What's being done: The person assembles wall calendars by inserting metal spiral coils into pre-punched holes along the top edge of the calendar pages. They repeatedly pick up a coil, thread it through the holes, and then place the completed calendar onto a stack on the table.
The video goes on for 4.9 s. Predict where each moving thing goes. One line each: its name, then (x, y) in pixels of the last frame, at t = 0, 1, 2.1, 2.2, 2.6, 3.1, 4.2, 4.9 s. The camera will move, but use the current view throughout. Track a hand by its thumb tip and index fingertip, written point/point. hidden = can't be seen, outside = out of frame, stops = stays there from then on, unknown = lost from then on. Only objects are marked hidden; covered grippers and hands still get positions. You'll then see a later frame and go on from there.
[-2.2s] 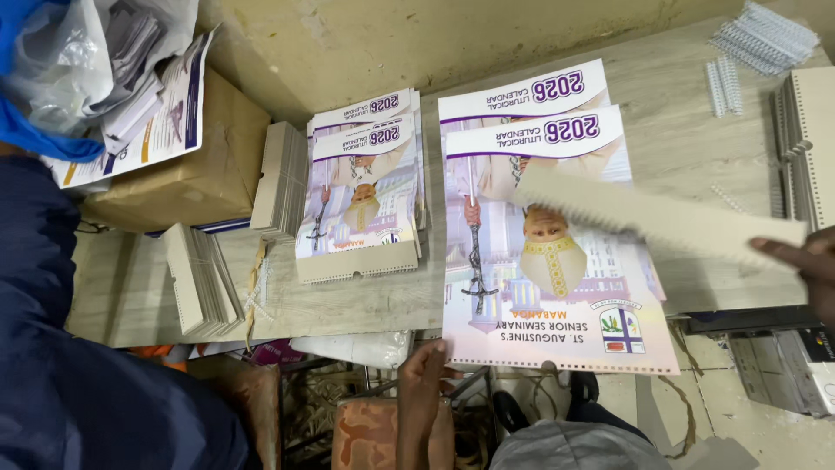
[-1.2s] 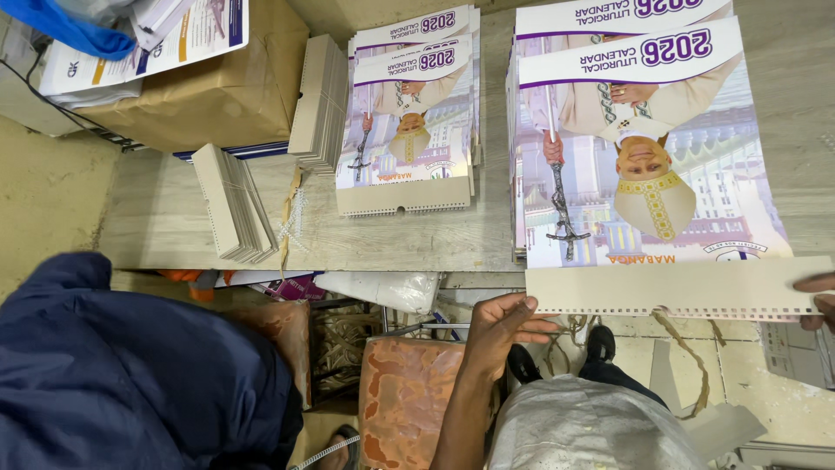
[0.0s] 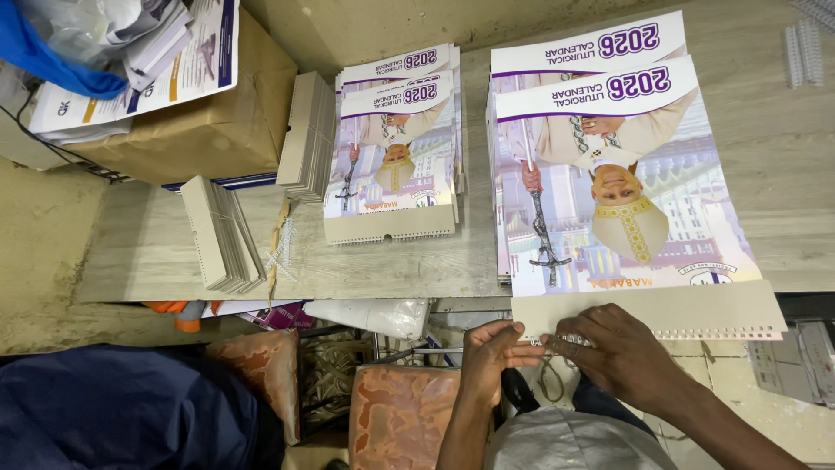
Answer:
2026 liturgical calendar: (624, 189) (617, 190) (613, 194) (618, 189) (608, 186) (610, 186) (612, 182) (609, 176)
punched cardboard strip: (646, 309) (641, 308) (631, 306) (632, 303) (613, 305) (619, 304) (621, 298) (621, 288)
white wire coil: (568, 341) (573, 332) (561, 326) (563, 326) (544, 325) (547, 323) (550, 322) (552, 310)
white wire coil: hidden hidden hidden hidden (714, 203) (745, 229) (658, 325) (682, 313)
left hand: (524, 332)/(527, 336) (532, 341)/(536, 334) (562, 330)/(571, 344) (562, 329)/(573, 341) (542, 326)/(546, 329) (592, 326)/(602, 339) (610, 314)/(622, 332) (634, 315)/(632, 322)
right hand: (574, 363)/(546, 349) (559, 340)/(558, 346) (609, 353)/(607, 400) (760, 360)/(714, 370) (726, 210)/(726, 190) (743, 240)/(734, 208) (658, 341)/(637, 331) (669, 339)/(655, 373)

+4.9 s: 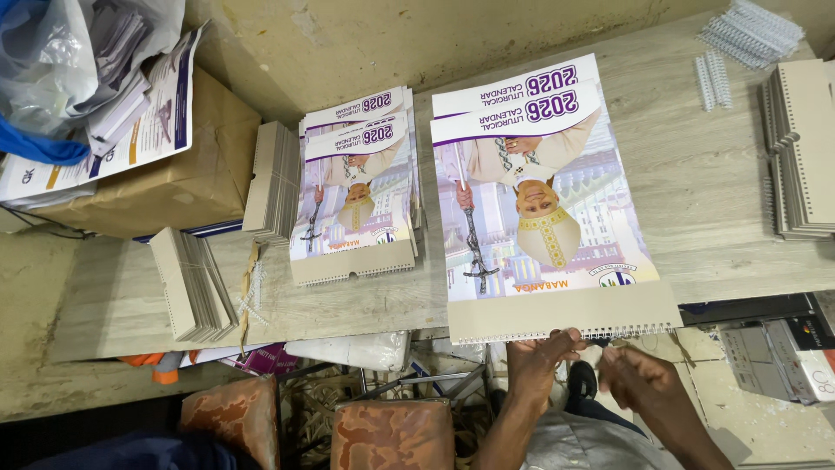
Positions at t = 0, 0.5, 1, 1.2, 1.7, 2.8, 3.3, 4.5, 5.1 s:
2026 liturgical calendar: (541, 209) (537, 206) (538, 206) (546, 216) (335, 179) (357, 195) stops
punched cardboard strip: (564, 313) (552, 308) (555, 307) (569, 323) (349, 274) (358, 260) stops
white wire coil: (504, 338) (496, 332) (501, 332) (509, 350) (306, 299) (328, 278) stops
white wire coil: (626, 332) (609, 327) (613, 325) (630, 341) (390, 282) (392, 268) stops
2026 liturgical calendar: (514, 87) (514, 87) (514, 87) (514, 87) (514, 87) (514, 87) (543, 172) (542, 169) (541, 164)
left hand: (578, 338)/(579, 344) (568, 332)/(578, 337) (572, 334)/(576, 339) (502, 343)/(491, 362) (291, 291)/(302, 311) (511, 310)/(510, 289) (505, 310)/(490, 296) (496, 288)/(493, 292) (479, 282)/(479, 285)
right hand: (612, 359)/(604, 393) (651, 327)/(646, 338) (618, 325)/(606, 351) (626, 336)/(610, 379) (386, 283)/(387, 308) (474, 360)/(467, 360) (521, 364)/(507, 363) (527, 299)/(523, 307) (518, 316)/(522, 337)

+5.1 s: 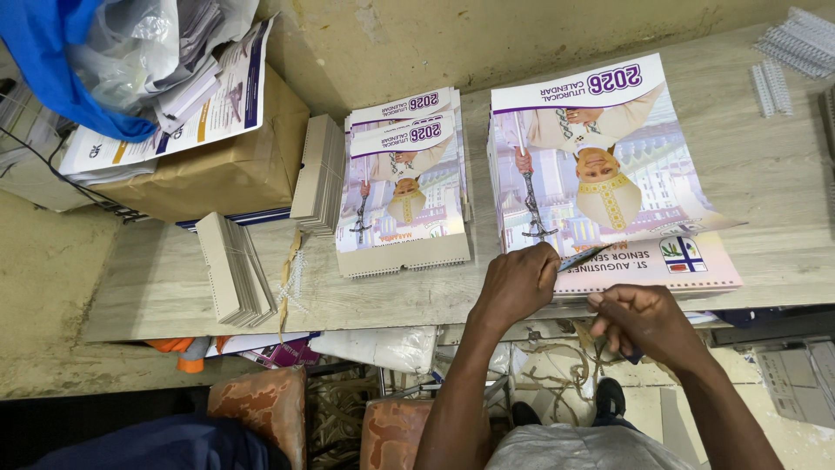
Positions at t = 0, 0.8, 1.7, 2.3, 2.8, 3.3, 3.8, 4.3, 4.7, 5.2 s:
2026 liturgical calendar: (600, 163) (594, 156) (610, 218) (619, 224) (619, 220) (612, 216) (607, 220) stops
punched cardboard strip: hidden hidden hidden outside (665, 271) (660, 326) (653, 327) (639, 328) stops
white wire coil: hidden hidden hidden hidden hidden hidden hidden hidden (830, 203) (756, 226)
left hand: (549, 273)/(549, 276) (535, 253)/(539, 242) (521, 347)/(531, 369) (532, 352)/(545, 364) (539, 345)/(551, 360) (521, 348)/(532, 369) (526, 354)/(531, 349) (522, 355)/(526, 355) stops
right hand: (592, 308)/(596, 330) (598, 283)/(590, 253) (692, 223)/(675, 212) outside (814, 283)/(769, 268) (789, 324)/(769, 329) (792, 330)/(771, 327) (775, 255)/(833, 213) (783, 220)/outside (763, 237)/(767, 226)

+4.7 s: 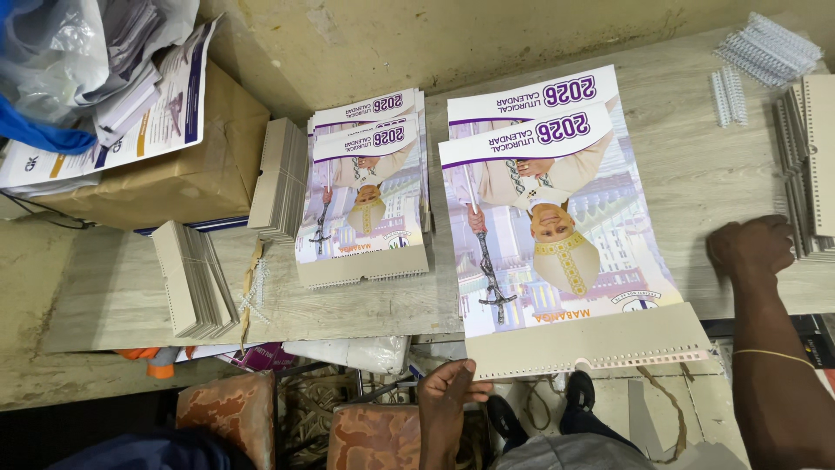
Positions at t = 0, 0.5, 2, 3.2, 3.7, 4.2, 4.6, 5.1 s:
2026 liturgical calendar: (555, 232) (554, 230) (555, 225) (544, 234) (530, 245) (530, 240) (539, 235) (544, 234)
punched cardboard strip: (584, 339) (585, 337) (590, 333) (562, 350) (546, 356) (550, 358) (558, 351) (563, 350)
white wire coil: (780, 209) (710, 231) (533, 362) (500, 369) (487, 374) (490, 375) (500, 371) (504, 368)
small bunch of white wire coils: (728, 97) (728, 97) (728, 97) (728, 97) (675, 122) (657, 166) (712, 139) (681, 175)
left hand: (472, 369)/(478, 365) (471, 368)/(479, 365) (492, 368)/(486, 364) (499, 367)/(527, 379) (502, 382)/(530, 380) (505, 380)/(510, 392) (510, 376)/(522, 385) (514, 373)/(527, 384)
right hand: (736, 225)/(800, 217) (716, 243)/(721, 231) (531, 367)/(525, 384) (728, 179)/(710, 183) (673, 161)/(678, 128) (656, 183)/(670, 164) (708, 152)/(714, 127) (653, 270)/(659, 275)

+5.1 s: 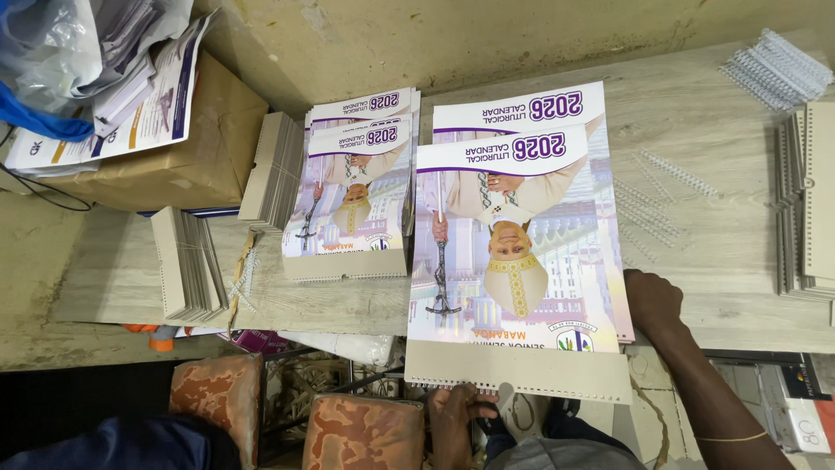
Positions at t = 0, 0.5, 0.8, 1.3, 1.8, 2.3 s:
white wire coil: hidden (595, 367) (546, 400) (568, 390) (585, 442) (593, 431)
left hand: (467, 388)/(478, 401) (512, 376)/(520, 369) (503, 382)/(506, 403) (488, 384)/(498, 391) (514, 393)/(529, 396) (518, 390)/(531, 400)
right hand: (622, 297)/(629, 302) (620, 397)/(592, 380) (551, 418)/(532, 401) (568, 415)/(560, 410) (554, 438)/(571, 445) (558, 425)/(560, 438)

